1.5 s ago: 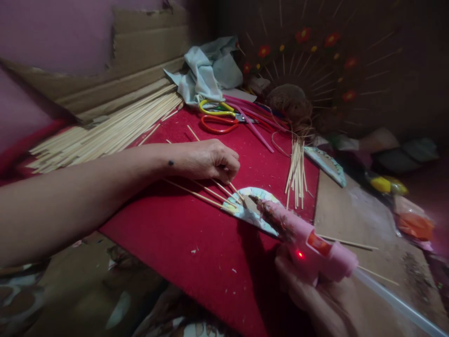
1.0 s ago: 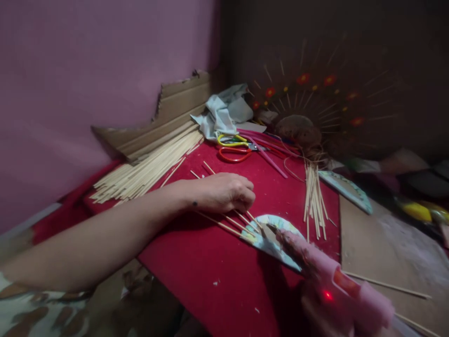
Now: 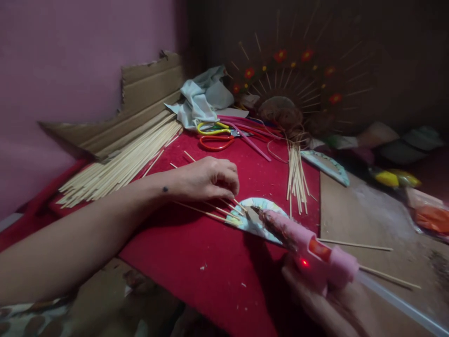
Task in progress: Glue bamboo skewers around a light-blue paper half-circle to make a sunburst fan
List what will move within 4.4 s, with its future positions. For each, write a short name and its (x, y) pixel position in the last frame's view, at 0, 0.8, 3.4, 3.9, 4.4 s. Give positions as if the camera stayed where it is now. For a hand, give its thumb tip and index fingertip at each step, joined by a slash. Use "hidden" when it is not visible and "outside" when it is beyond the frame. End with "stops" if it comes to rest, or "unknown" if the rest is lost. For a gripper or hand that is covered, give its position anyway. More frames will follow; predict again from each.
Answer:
pink hot glue gun: (310, 253) (304, 249) (316, 253) (334, 259) hidden
left hand: (236, 196)/(231, 201) (239, 199)/(231, 207) (238, 194)/(232, 201) (232, 160)/(231, 163) (230, 160)/(227, 164)
right hand: (278, 236)/(264, 220) (253, 209)/(246, 218) (278, 271)/(272, 224) (287, 275)/(290, 223) unknown

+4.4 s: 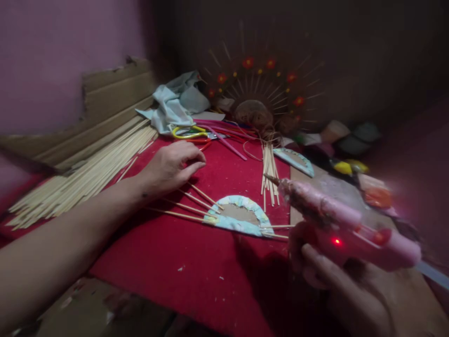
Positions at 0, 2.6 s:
left hand: (205, 163)/(204, 167) (227, 165)/(230, 163)

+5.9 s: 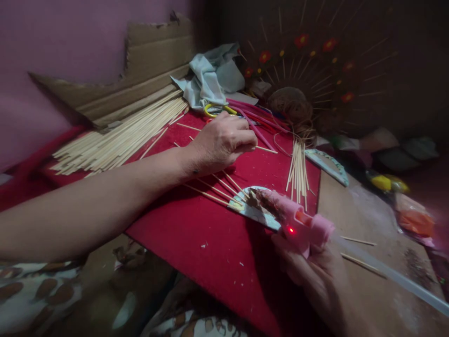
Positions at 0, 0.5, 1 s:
pink hot glue gun: (295, 221) (301, 230) (298, 228)

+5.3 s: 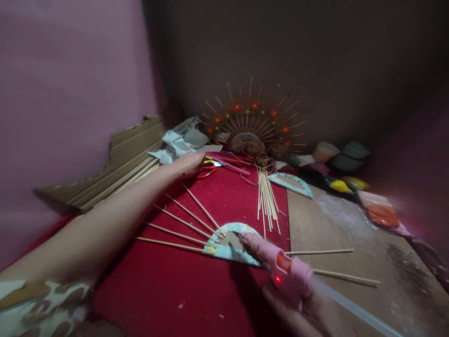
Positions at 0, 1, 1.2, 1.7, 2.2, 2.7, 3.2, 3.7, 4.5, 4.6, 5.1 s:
pink hot glue gun: (281, 266) (286, 266) (285, 265) (285, 265) (286, 265) (285, 265) (286, 268) (285, 265) (359, 249) (356, 246) (361, 255)
bamboo skewer: (203, 209) (206, 214) (206, 213) (205, 213) (206, 214) (205, 213) (203, 212) (203, 213) (214, 216) stops
left hand: (208, 167)/(205, 165) (222, 228)/(219, 230) (223, 227)/(218, 230) (221, 225)/(217, 229) (219, 220)/(217, 225) (220, 223)/(214, 227) (219, 224)/(214, 230) (219, 219)/(218, 223) (267, 190)/(260, 186) (265, 190)/(258, 191) (236, 207)/(237, 193)
right hand: (265, 273)/(248, 237) (264, 279)/(253, 235) (263, 281)/(253, 236) (263, 279)/(251, 235) (261, 279)/(252, 235) (261, 279)/(251, 236) (263, 276)/(251, 238) (263, 276)/(250, 234) (336, 261)/(326, 267) (334, 261)/(329, 274) (335, 266)/(318, 226)

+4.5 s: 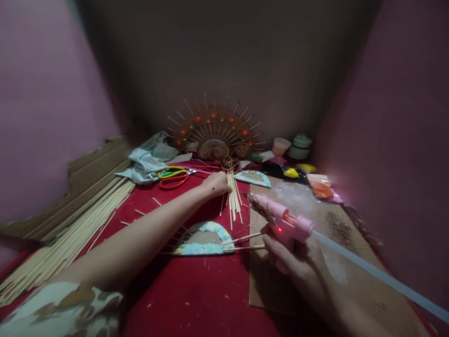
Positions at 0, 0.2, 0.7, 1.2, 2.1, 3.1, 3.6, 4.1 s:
pink hot glue gun: (282, 220) (282, 219) (280, 224) (267, 236) (253, 245) stops
yellow and red handled scissors: (176, 175) (176, 175) (176, 175) (176, 175) (176, 175) (177, 171) (177, 162) (174, 161)
bamboo skewer: hidden hidden (203, 188) (185, 180) (184, 199) hidden hidden hidden
left hand: (234, 189)/(228, 187) (232, 189)/(226, 191) (196, 209)/(199, 197) (190, 191)/(194, 185) (191, 206)/(193, 205) (177, 174)/(174, 171) (174, 164)/(174, 158) (182, 171)/(183, 173)
right hand: (264, 233)/(264, 241) (265, 234)/(268, 246) (261, 237)/(254, 209) (248, 247)/(242, 211) (238, 254)/(224, 220) (242, 257)/(229, 221) unknown

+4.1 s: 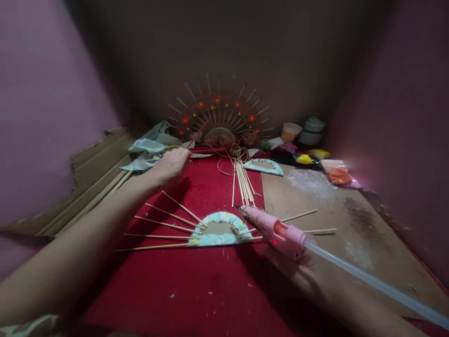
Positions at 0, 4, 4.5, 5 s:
pink hot glue gun: (279, 232) hidden hidden (236, 241)
yellow and red handled scissors: (180, 151) (167, 165) stops
left hand: (189, 161)/(190, 164) (195, 207)/(194, 211) stops

